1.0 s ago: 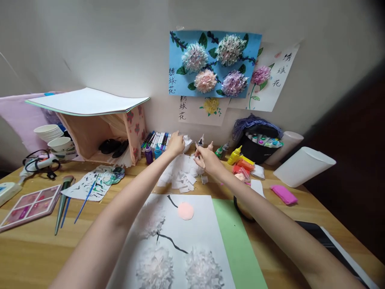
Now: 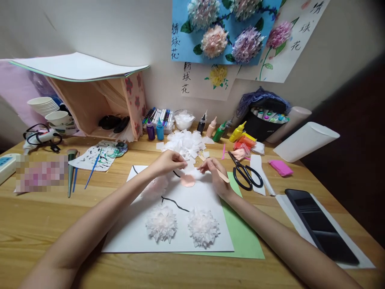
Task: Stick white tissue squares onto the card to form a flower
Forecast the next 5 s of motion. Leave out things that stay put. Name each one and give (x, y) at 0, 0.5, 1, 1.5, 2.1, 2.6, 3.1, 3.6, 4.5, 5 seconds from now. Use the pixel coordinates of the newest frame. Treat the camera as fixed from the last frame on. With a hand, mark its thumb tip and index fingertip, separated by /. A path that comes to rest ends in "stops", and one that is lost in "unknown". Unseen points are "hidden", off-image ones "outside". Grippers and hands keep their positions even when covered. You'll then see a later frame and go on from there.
wooden craft stick: (220, 174) (214, 178) (210, 178) (205, 169) (206, 173) (208, 170) (207, 169) (211, 170) (209, 170) (207, 166)
left hand: (188, 165)/(187, 167) (186, 169)/(185, 171) (185, 171)/(184, 173) stops
right hand: (209, 161)/(204, 168) (210, 167)/(202, 182) (202, 168)/(198, 183) (192, 166)/(196, 179) (192, 169)/(196, 183) (196, 166)/(191, 175) (192, 169)/(191, 178) (196, 164)/(192, 175) (195, 166)/(192, 177) (196, 162)/(192, 175)

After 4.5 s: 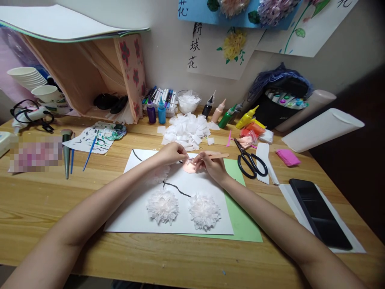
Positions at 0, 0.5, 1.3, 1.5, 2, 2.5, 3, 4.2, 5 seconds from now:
wooden craft stick: (214, 157) (212, 152) (221, 155) (221, 163) (207, 166) (206, 162) (215, 165) (210, 158) (210, 152)
white tissue square: hidden hidden (184, 142) (184, 147) (180, 159) (183, 160) (188, 162) (188, 157) (188, 156)
left hand: (187, 158)/(186, 160) (188, 157)/(186, 160) (183, 140)/(181, 142) (182, 143)/(179, 145) (177, 157)/(177, 157) (176, 163)/(177, 161) (184, 158)/(186, 158) (184, 161)/(182, 161) (184, 160)/(181, 161)
right hand: (199, 152)/(194, 162) (201, 147)/(195, 161) (209, 145)/(202, 146) (209, 157)/(196, 162) (194, 162)/(189, 164) (196, 159)/(192, 163) (201, 161)/(193, 163) (197, 155)/(191, 163) (197, 151)/(193, 163)

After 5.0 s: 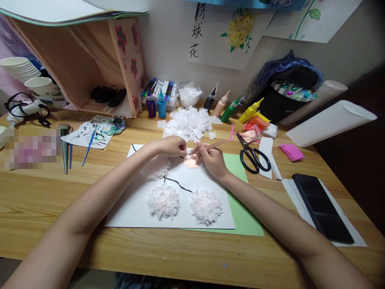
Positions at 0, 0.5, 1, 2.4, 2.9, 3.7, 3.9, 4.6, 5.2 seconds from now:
wooden craft stick: (212, 146) (207, 154) (206, 152) (212, 145) (210, 147) (226, 140) (217, 138) (222, 155) (220, 158)
white tissue square: hidden hidden hidden hidden hidden hidden (201, 132) (202, 144) (201, 154)
left hand: (185, 155)/(182, 156) (185, 155)/(182, 156) (186, 155)/(182, 156) (186, 149)/(188, 153) (186, 149)/(187, 153) (185, 149)/(189, 151) (186, 149)/(190, 151) (199, 144)/(195, 144) (200, 151)/(194, 155)
right hand: (198, 145)/(194, 158) (195, 151)/(191, 158) (194, 149)/(191, 158) (199, 143)/(195, 157) (198, 144)/(194, 156) (214, 134)/(207, 136) (207, 135)/(203, 133) (205, 145)/(211, 144) (204, 150)/(209, 148)

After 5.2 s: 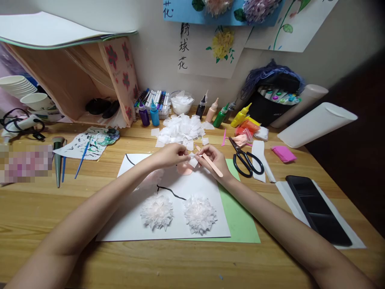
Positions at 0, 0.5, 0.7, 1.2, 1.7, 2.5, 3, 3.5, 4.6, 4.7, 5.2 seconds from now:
wooden craft stick: (212, 165) (217, 167) (216, 168) (226, 171) (215, 166) (208, 161) (209, 160) (204, 162) stops
white tissue square: (194, 161) (192, 163) (192, 162) (197, 161) (192, 161) (187, 162) stops
left hand: (192, 158)/(187, 162) (189, 161)/(183, 163) (190, 158)/(183, 160) (195, 158)/(191, 161) (188, 159)/(185, 161) (174, 159)/(175, 159) (173, 159)/(175, 159) unknown
right hand: (196, 157)/(201, 155) (207, 154)/(200, 170) (204, 156)/(198, 170) (217, 157)/(205, 173) (204, 155)/(198, 170) (194, 152)/(194, 167) (200, 149)/(196, 166) (193, 153)/(193, 169) (192, 157)/(195, 170) (192, 157)/(195, 171) (194, 155)/(197, 170)

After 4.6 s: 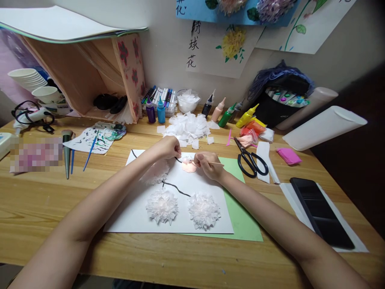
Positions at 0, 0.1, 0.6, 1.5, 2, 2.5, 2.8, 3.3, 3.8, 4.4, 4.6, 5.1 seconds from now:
wooden craft stick: (211, 163) (211, 163) (212, 161) (208, 151) (217, 152) (218, 154) (234, 155) (221, 160) (216, 159) (214, 159) (218, 158) (212, 161)
white tissue square: hidden hidden hidden (197, 141) (198, 152) (198, 154) (203, 159) (200, 161) (193, 158) stops
left hand: (178, 157)/(180, 156) (178, 157)/(180, 156) (178, 157)/(180, 156) (178, 156)/(179, 156) (199, 154)/(197, 152) (198, 154)/(195, 155) (199, 160)/(197, 162) (196, 157)/(193, 159) (184, 151)/(182, 152) (178, 158)/(179, 156) stops
right hand: (199, 154)/(200, 168) (198, 155)/(201, 168) (201, 152)/(202, 167) (200, 145)/(201, 144) (202, 148)/(205, 145) (199, 154)/(205, 148) (230, 141)/(215, 156) (214, 148)/(206, 167) (209, 148)/(203, 166) (203, 149)/(203, 166) (210, 147)/(206, 165) (202, 152)/(202, 167)

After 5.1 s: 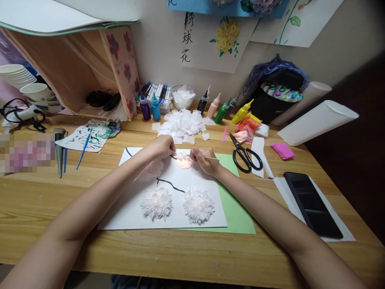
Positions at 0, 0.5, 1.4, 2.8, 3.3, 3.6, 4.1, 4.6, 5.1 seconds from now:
wooden craft stick: (206, 157) (210, 156) (207, 153) (206, 156) (202, 147) (205, 149) (203, 156) (200, 172) (195, 174)
white tissue square: hidden hidden hidden hidden (189, 139) (191, 142) (185, 152) (172, 159) (172, 165)
left hand: (173, 154)/(174, 153) (173, 154)/(174, 153) (173, 154)/(174, 153) (173, 154)/(173, 153) (173, 154)/(173, 153) (173, 155)/(173, 153) (183, 155)/(181, 150) (166, 158)/(167, 158) (168, 163)/(169, 164)
right hand: (195, 148)/(196, 163) (200, 147)/(199, 164) (201, 141)/(197, 160) (193, 145)/(196, 162) (193, 143)/(196, 141) (198, 144)/(198, 143) (190, 150)/(195, 147) (190, 165)/(188, 174) (182, 167)/(185, 173)

